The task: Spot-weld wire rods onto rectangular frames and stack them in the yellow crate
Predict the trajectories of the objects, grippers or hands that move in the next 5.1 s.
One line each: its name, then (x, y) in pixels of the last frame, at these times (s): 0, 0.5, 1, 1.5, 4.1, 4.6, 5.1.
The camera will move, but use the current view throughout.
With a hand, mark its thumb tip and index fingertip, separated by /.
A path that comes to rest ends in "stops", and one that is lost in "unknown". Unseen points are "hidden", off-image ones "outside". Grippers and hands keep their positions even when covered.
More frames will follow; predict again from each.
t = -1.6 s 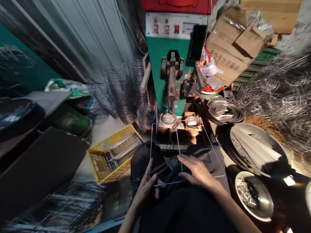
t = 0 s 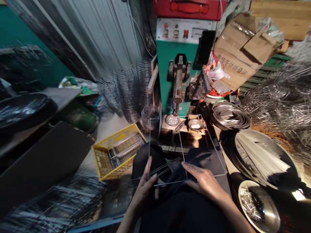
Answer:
rectangular wire frame: (183, 151) (184, 148) (183, 146) (181, 143) hidden (191, 133) (188, 130)
straight wire rod: (182, 150) (183, 146) (182, 145) (181, 143) hidden hidden hidden
small metal piece: hidden hidden hidden hidden hidden (262, 197) (223, 162)
left hand: (157, 173)/(151, 159) (158, 173)/(150, 158) (157, 171)/(150, 157) (158, 165)/(150, 151) unknown
right hand: (187, 183)/(182, 164) (190, 181)/(182, 163) (190, 179)/(182, 162) (185, 171)/(181, 155) (250, 172)/(247, 172) (258, 194)/(260, 197) unknown

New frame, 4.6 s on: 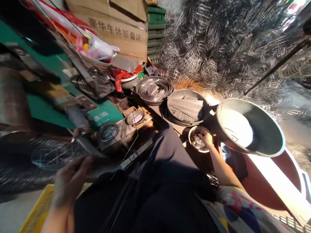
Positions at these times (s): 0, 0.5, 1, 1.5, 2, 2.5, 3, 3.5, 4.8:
rectangular wire frame: (114, 146) (112, 143) (85, 162) (64, 161) (56, 156) (53, 157) (50, 159) (52, 157) (62, 156)
straight wire rod: hidden hidden (85, 162) (64, 161) (56, 156) (53, 157) (50, 159) (52, 157) (62, 156)
small metal piece: (200, 135) (164, 140) (88, 153) (71, 158) (65, 155) (61, 154) (57, 153) (59, 151) (65, 144)
left hand: (91, 160)/(92, 159) (104, 151)/(109, 153) (72, 187)/(85, 181) (58, 194)/(73, 187) (53, 189)/(67, 183) (51, 187)/(65, 180) (47, 187)/(62, 179) (47, 185)/(63, 178) (50, 171)/(63, 168)

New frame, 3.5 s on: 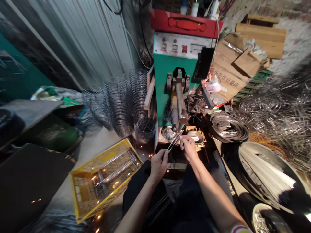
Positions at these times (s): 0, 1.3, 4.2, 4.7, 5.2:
rectangular wire frame: hidden hidden hidden (157, 211) (165, 198)
left hand: (168, 152)/(171, 153) (171, 144)/(173, 146) (117, 191)/(115, 191) (139, 227)/(137, 231) (148, 206)/(142, 214)
right hand: (180, 136)/(182, 141) (184, 132)/(186, 136) (203, 165)/(207, 166) (209, 164)/(213, 166) (223, 168)/(224, 170)

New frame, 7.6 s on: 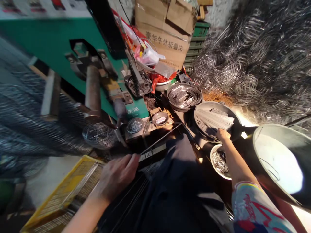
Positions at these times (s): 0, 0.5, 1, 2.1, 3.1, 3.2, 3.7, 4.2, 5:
rectangular wire frame: (153, 152) (145, 186) hidden (142, 178) (140, 176) (141, 175) (137, 177) (135, 174) (134, 173)
straight wire rod: hidden (210, 125) (189, 138) (160, 170) (139, 177) (138, 176) (136, 177) (134, 174) (133, 173)
left hand: (134, 160)/(135, 162) (94, 230)/(99, 229) unknown
right hand: (217, 133)/(218, 132) (215, 133)/(216, 131) (199, 150)/(197, 145) (170, 193)/(158, 174) (156, 209)/(141, 191) (157, 209)/(140, 192) (159, 208)/(138, 195) (158, 206)/(137, 193) (155, 206)/(134, 192)

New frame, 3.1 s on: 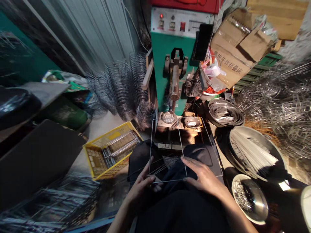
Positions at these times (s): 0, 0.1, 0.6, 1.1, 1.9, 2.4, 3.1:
rectangular wire frame: (182, 150) (183, 149) (181, 148) (181, 146) (180, 145) (175, 127) (171, 99)
straight wire rod: (182, 149) (182, 148) (179, 149) (179, 146) (179, 145) (176, 127) (169, 97)
left hand: (156, 176)/(151, 159) (155, 176)/(150, 159) (153, 178)/(148, 159) (153, 176)/(148, 158) (152, 174)/(146, 156) (152, 151)/(149, 137) (152, 114)/(148, 106)
right hand: (187, 179)/(182, 159) (187, 179)/(181, 159) (187, 180)/(179, 160) (187, 178)/(179, 158) (185, 176)/(178, 156) (178, 152)/(177, 135) (176, 113)/(177, 104)

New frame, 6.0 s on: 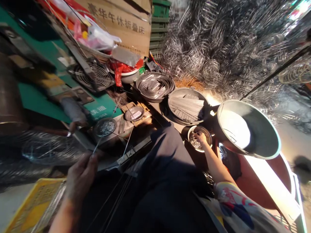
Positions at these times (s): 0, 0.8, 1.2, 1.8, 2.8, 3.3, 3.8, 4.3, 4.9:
rectangular wire frame: hidden (99, 147) (102, 152) (110, 134) (60, 147) (53, 145) (51, 151) (53, 155) (55, 140)
straight wire rod: hidden hidden hidden hidden (60, 147) (53, 145) (51, 151) (53, 155) (55, 140)
small metal piece: hidden hidden (197, 139) hidden (65, 151) (59, 150) (57, 147) (57, 147) (57, 136)

